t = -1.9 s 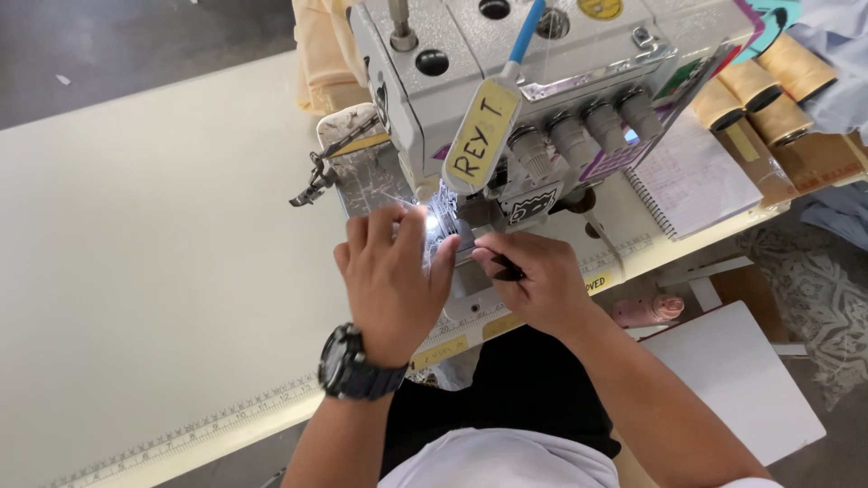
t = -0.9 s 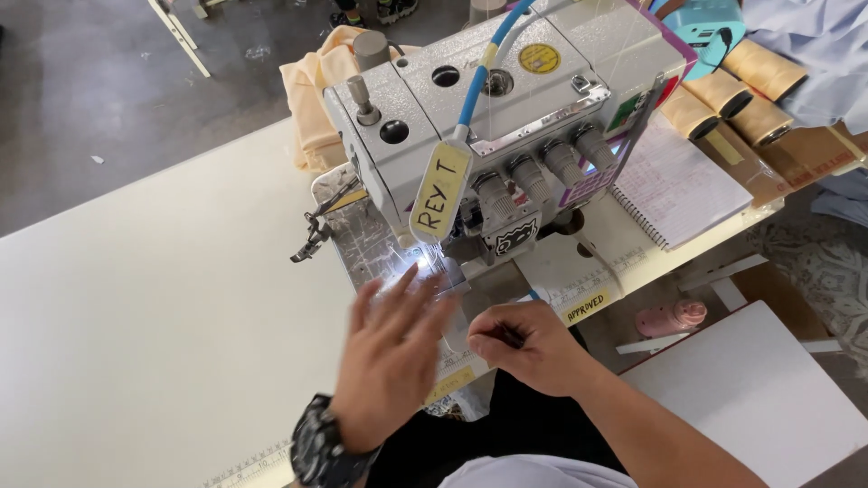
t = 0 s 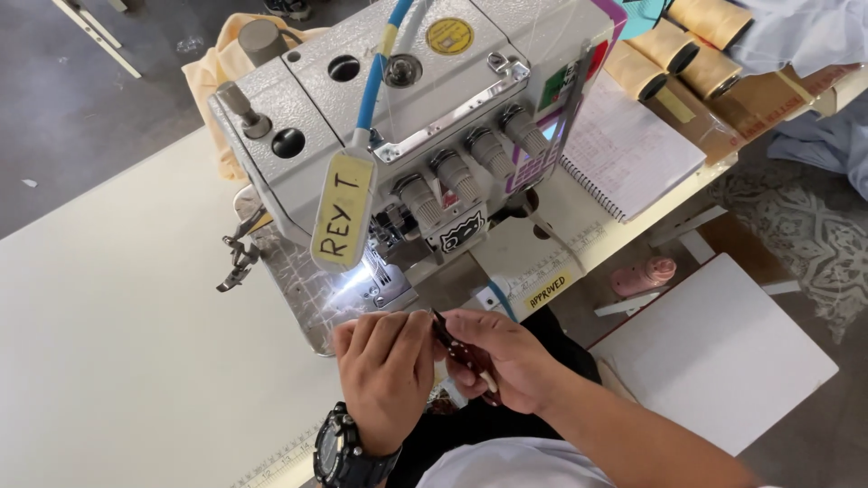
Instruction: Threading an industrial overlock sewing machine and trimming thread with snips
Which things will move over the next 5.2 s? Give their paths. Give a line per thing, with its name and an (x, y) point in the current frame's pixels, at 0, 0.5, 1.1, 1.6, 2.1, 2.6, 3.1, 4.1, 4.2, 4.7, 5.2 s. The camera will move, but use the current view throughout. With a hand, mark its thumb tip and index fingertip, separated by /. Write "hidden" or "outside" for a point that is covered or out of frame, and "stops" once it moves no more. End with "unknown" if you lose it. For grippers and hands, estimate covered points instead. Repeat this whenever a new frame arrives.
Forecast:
dark thread snips: (465, 357) (468, 352) (522, 251) (496, 274) (509, 263) (512, 265) (501, 267) stops
left hand: (430, 317)/(429, 320) (435, 313)/(431, 318) (417, 334)/(422, 343) (381, 320)/(379, 319) (369, 271)/(366, 279) (357, 276)/(358, 274) (351, 281)/(358, 275) (357, 270)/(355, 273) (354, 269)/(356, 274) (357, 258)/(359, 270) (313, 261)/(306, 272)
right hand: (449, 320)/(438, 342) (447, 320)/(431, 320) (466, 239)/(489, 214) (450, 261)/(460, 248) (465, 245)/(486, 222) (484, 252)/(490, 243) (477, 256)/(483, 250) (475, 259)/(481, 254) (475, 259)/(480, 255) (474, 260)/(480, 256) (481, 252)/(484, 250)

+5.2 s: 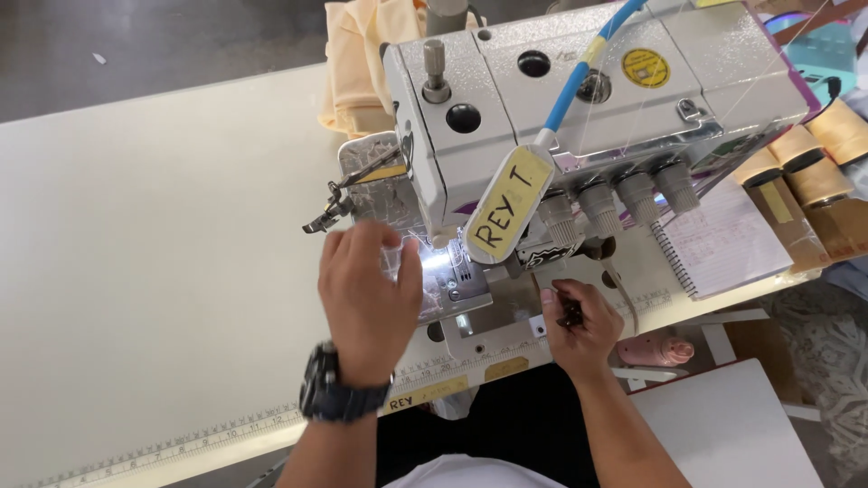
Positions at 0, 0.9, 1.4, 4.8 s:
left hand: (407, 245)/(400, 255) (463, 248)/(417, 169) (455, 252)/(411, 169) (305, 366)/(303, 386)

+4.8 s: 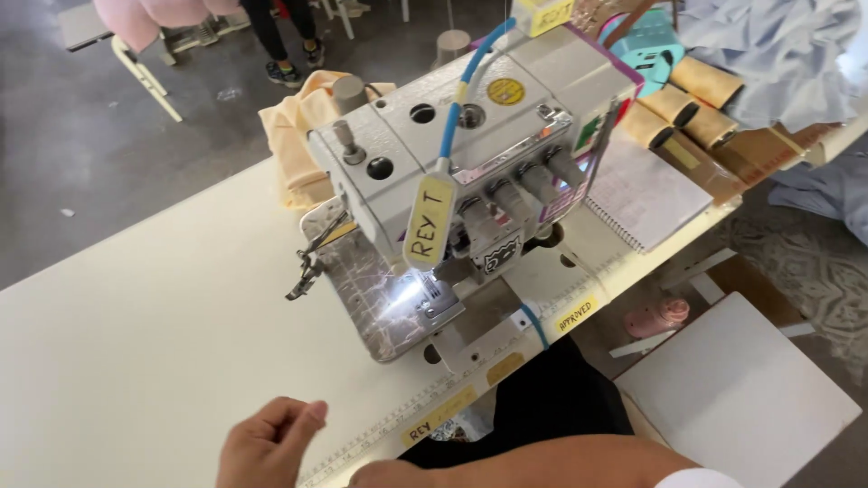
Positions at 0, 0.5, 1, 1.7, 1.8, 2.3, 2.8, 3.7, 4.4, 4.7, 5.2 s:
dark thread snips: hidden (376, 470) (401, 427) (376, 349) (367, 352) (452, 325) (485, 362) (519, 310) (500, 308) (457, 344) (505, 289)
pale thread strands: hidden hidden hidden (229, 446) (227, 450) (237, 426) hidden hidden hidden hidden hidden
left hand: (321, 407)/(324, 426) (55, 473)/(59, 484) unknown

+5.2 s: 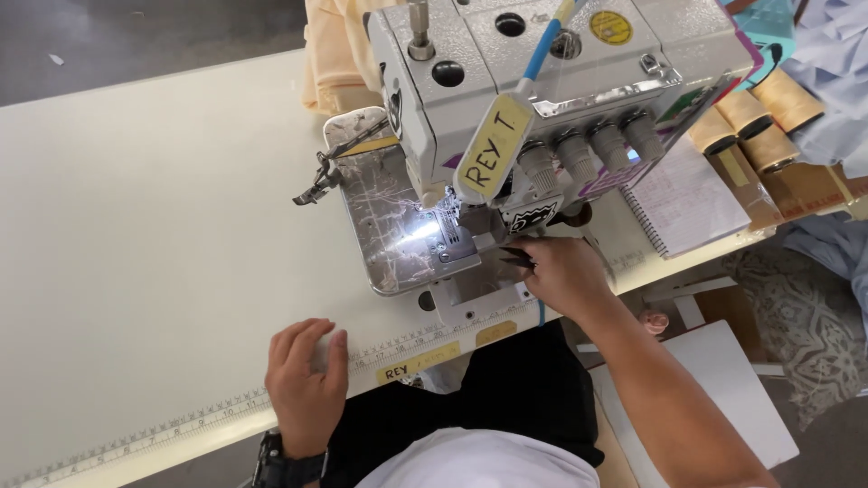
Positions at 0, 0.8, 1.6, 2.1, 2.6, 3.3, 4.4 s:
dark thread snips: (518, 258) (532, 285) (515, 314) (546, 298) (557, 309) (524, 320) (547, 268)
left hand: (343, 334)/(336, 328) (421, 219)/(418, 217) (429, 263)/(409, 215) (491, 306)/(493, 301) (505, 267)/(510, 273) (521, 261)/(519, 264) (505, 273)/(502, 276)
right hand: (528, 272)/(506, 248) (506, 267)/(514, 275) (477, 295)/(473, 279) (515, 305)/(501, 311) (562, 275)/(544, 267) (514, 281)/(495, 282) (513, 265)/(517, 275)

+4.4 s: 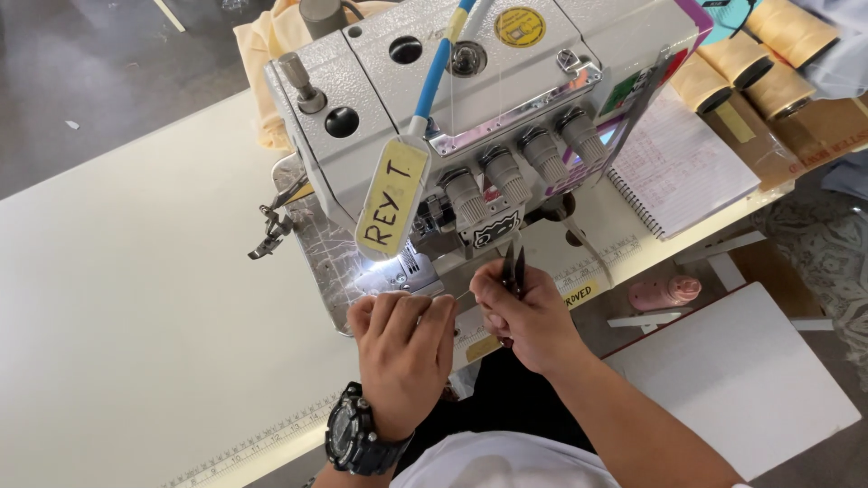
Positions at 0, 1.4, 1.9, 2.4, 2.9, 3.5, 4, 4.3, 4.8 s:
dark thread snips: (513, 282) (504, 349) (517, 318) (540, 279) stops
left hand: (455, 304)/(451, 308) (481, 308)/(473, 307) (404, 277)/(402, 283) (377, 262)/(387, 283) (385, 259)/(387, 277) (384, 253)/(385, 275) (381, 257)/(386, 277) (383, 260)/(385, 278) (350, 241)/(347, 211)
right hand: (476, 284)/(482, 293) (489, 313)/(465, 321) (512, 285)/(491, 291) (546, 254)/(521, 256) (549, 257)/(525, 257) (548, 259)/(524, 260) stops

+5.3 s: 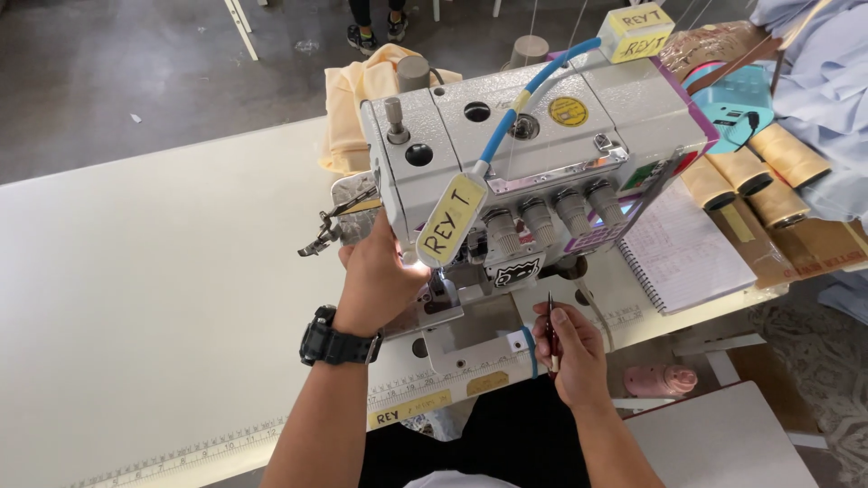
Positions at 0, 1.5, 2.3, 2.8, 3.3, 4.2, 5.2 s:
dark thread snips: (552, 335) (548, 336) (444, 292) (444, 283) (474, 348) (358, 363) (493, 345)
left hand: (421, 266)/(410, 222) (417, 267)/(383, 214) (429, 265)/(398, 228) (425, 265)/(393, 224) (435, 302)/(411, 256) (407, 296)/(401, 277) (388, 243)/(391, 249)
right hand: (558, 313)/(536, 312) (556, 313)/(533, 313) (443, 286)/(420, 255) (453, 277)/(420, 243) (460, 338)/(446, 318) (355, 365)/(383, 353) (459, 331)/(468, 322)

